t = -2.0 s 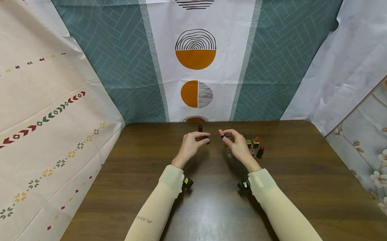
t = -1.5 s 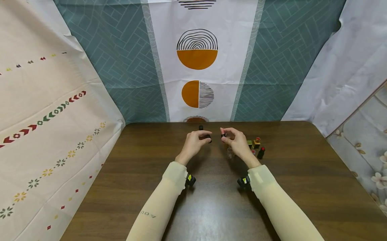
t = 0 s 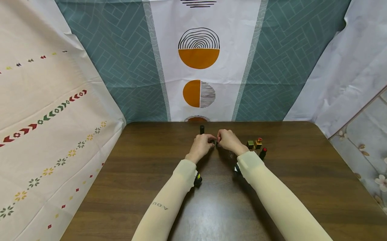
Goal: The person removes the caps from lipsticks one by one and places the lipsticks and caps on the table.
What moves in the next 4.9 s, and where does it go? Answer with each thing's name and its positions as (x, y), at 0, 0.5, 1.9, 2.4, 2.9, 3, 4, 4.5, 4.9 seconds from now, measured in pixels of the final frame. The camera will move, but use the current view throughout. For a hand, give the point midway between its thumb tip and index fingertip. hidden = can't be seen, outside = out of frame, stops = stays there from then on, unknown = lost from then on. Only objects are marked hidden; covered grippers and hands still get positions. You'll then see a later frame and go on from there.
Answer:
left hand: (214, 142) (214, 143) (204, 130) (200, 126) (202, 125) (203, 126) (200, 125) (201, 122) (201, 120)
right hand: (217, 141) (218, 143) (212, 131) (208, 131) (206, 130) stops

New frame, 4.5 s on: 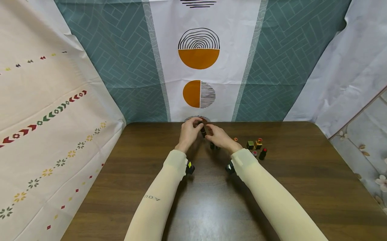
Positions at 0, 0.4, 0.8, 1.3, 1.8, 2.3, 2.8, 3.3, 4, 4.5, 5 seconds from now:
black and gold lipstick: (204, 135) (206, 133) (207, 132) (211, 130) (215, 133) (218, 136) (219, 138) (219, 138) stops
tall black lipstick cap: (203, 129) (204, 128) (204, 128) (206, 127) (209, 131) (212, 134) (211, 137) (213, 137) stops
left hand: (201, 122) (201, 120) (201, 120) (201, 122) (206, 128) (208, 133) (208, 136) (209, 136) (210, 137) stops
right hand: (204, 130) (204, 129) (205, 129) (208, 128) (211, 132) (214, 135) (214, 138) (215, 138) (217, 139) stops

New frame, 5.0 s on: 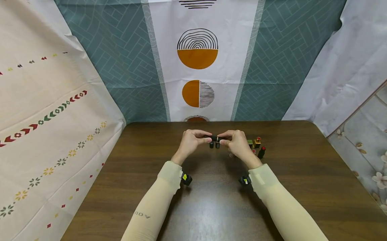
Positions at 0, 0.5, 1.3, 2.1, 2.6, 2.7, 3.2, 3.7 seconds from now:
black and gold lipstick: (220, 139) (221, 138) (227, 134) (219, 138) (217, 146) (217, 147) (217, 149) (217, 150)
tall black lipstick cap: (213, 138) (214, 138) (206, 136) (209, 139) (210, 145) (210, 147) (211, 149) (211, 150)
left hand: (210, 137) (211, 136) (203, 133) (209, 139) (210, 146) (210, 147) (212, 149) (212, 150)
right hand: (217, 139) (219, 138) (227, 135) (218, 140) (215, 146) (216, 147) (215, 150) (216, 152)

